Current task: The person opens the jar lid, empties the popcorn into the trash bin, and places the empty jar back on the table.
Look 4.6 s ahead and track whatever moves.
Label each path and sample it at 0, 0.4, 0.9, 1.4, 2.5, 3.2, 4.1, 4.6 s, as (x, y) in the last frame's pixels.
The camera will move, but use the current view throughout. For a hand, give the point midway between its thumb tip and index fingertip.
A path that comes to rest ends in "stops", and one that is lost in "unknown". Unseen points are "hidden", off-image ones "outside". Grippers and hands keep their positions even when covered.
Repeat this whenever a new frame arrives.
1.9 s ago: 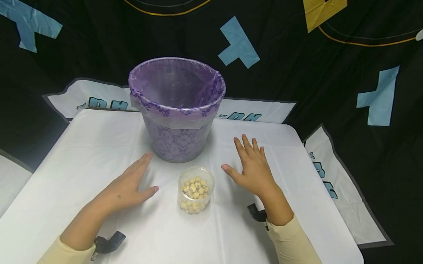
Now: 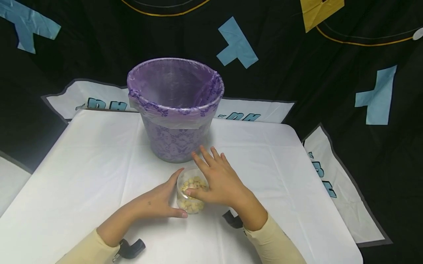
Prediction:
clear plastic jar: (192, 194) (190, 194) (188, 193) (188, 194) (185, 195) (180, 203) (180, 197) (182, 190)
clear round jar lid: (194, 183) (194, 183) (192, 184) (192, 184) (190, 188) (187, 201) (192, 196) (194, 187)
yellow popcorn: (192, 195) (190, 193) (188, 192) (188, 192) (187, 194) (183, 202) (183, 196) (182, 190)
left hand: (180, 188) (182, 190) (183, 188) (182, 187) (185, 189) (185, 198) (185, 194) (186, 188)

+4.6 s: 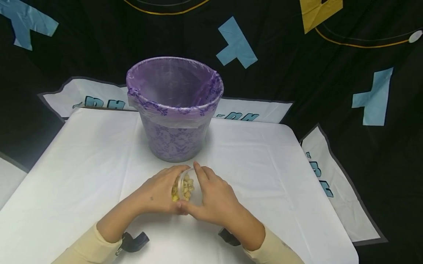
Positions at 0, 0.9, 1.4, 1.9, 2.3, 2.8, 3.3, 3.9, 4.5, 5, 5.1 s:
right hand: (182, 181) (182, 196) (185, 173) (185, 172) (180, 176) (180, 187) (187, 168) (179, 173) (183, 182) stops

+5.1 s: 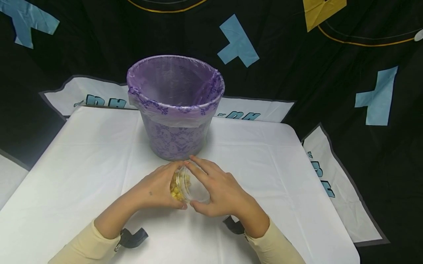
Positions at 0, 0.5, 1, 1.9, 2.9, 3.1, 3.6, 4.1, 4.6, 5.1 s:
clear round jar lid: (198, 186) (206, 183) (225, 175) (237, 172) (240, 173) stops
right hand: (185, 182) (192, 176) (211, 163) (225, 163) (228, 172) (228, 172) (230, 168) (240, 152) (245, 137) (242, 123)

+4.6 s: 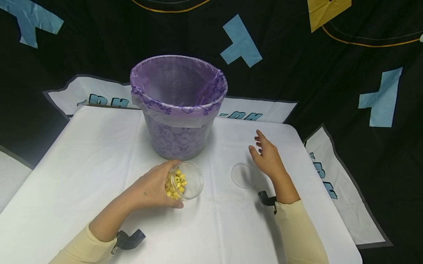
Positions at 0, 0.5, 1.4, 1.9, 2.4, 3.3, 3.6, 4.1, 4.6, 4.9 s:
clear plastic jar: (181, 183) (181, 183) (179, 184) (178, 184) (176, 184) (173, 184) (171, 184) (165, 180) (154, 170) (146, 164)
yellow popcorn: (176, 184) (175, 186) (174, 186) (173, 186) (171, 186) (168, 186) (165, 186) (160, 183) (148, 174) (141, 168)
right hand: (247, 138) (244, 124) (231, 98) (226, 87) (218, 81) (216, 85) stops

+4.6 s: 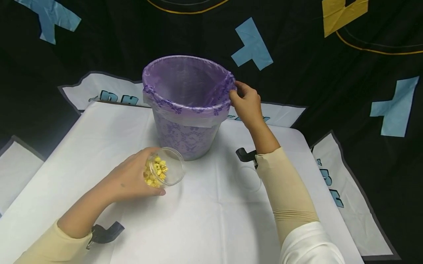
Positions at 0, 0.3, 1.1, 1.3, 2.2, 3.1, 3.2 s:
clear plastic jar: (161, 169) (154, 162) (127, 131) (121, 121) (114, 79) (126, 61) (128, 60)
yellow popcorn: (156, 172) (149, 165) (122, 135) (116, 127) (106, 85) (129, 75) (131, 73)
left hand: (157, 169) (150, 161) (123, 129) (116, 120) (109, 81) (127, 65) (128, 64)

